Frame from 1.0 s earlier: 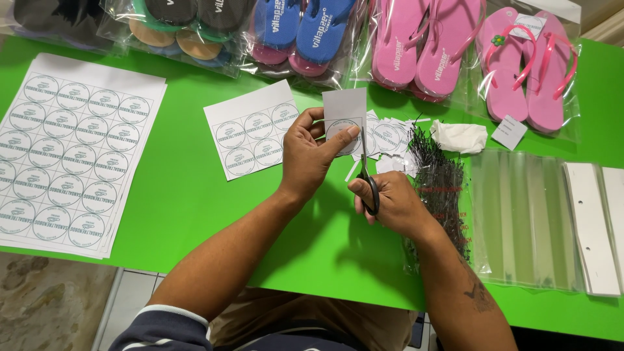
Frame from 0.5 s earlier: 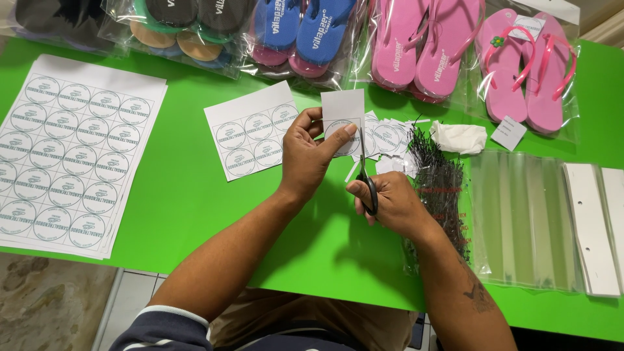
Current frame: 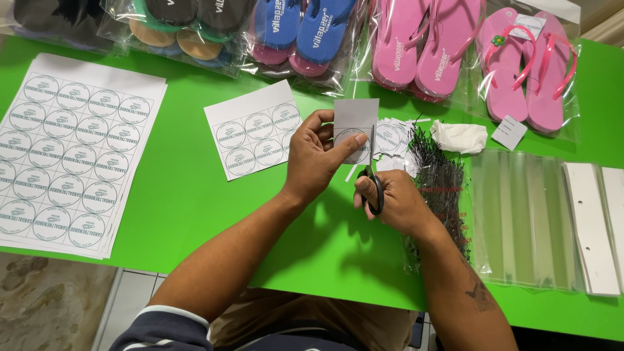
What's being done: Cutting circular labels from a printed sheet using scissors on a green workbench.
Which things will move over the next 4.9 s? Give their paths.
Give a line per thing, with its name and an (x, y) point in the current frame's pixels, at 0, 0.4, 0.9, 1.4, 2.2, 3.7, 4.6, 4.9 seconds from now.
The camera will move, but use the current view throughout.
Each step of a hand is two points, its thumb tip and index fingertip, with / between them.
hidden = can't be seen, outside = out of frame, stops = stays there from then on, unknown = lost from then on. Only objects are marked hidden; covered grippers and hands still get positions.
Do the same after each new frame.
small paper piece with one circular label: (355, 131) (353, 130) (352, 129) (349, 131) (361, 136) (353, 117) (363, 125) (364, 126)
left hand: (368, 136)/(352, 120) (366, 135)/(351, 120) (364, 135)/(350, 119) (362, 135)/(347, 119) (374, 142)/(361, 130) (349, 124)/(342, 119) (358, 130)/(348, 123) (358, 131)/(348, 123)

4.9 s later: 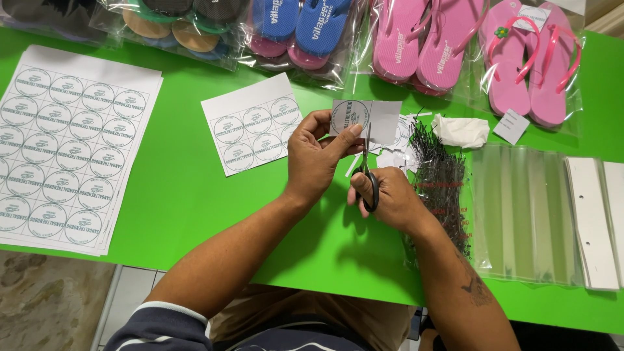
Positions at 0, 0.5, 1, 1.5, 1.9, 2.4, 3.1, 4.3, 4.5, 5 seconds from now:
small paper piece with one circular label: (365, 120) (366, 121) (366, 120) (365, 120) (363, 119) (363, 118) (355, 120) (359, 127) (359, 127) (364, 135)
left hand: (359, 125)/(348, 117) (360, 127)/(349, 119) (360, 127)/(349, 119) (359, 126)/(349, 117) (358, 125)/(347, 117) (357, 123)/(347, 117) (352, 117)/(338, 106) (358, 123)/(347, 110) (358, 123)/(345, 109) (358, 131)/(346, 115)

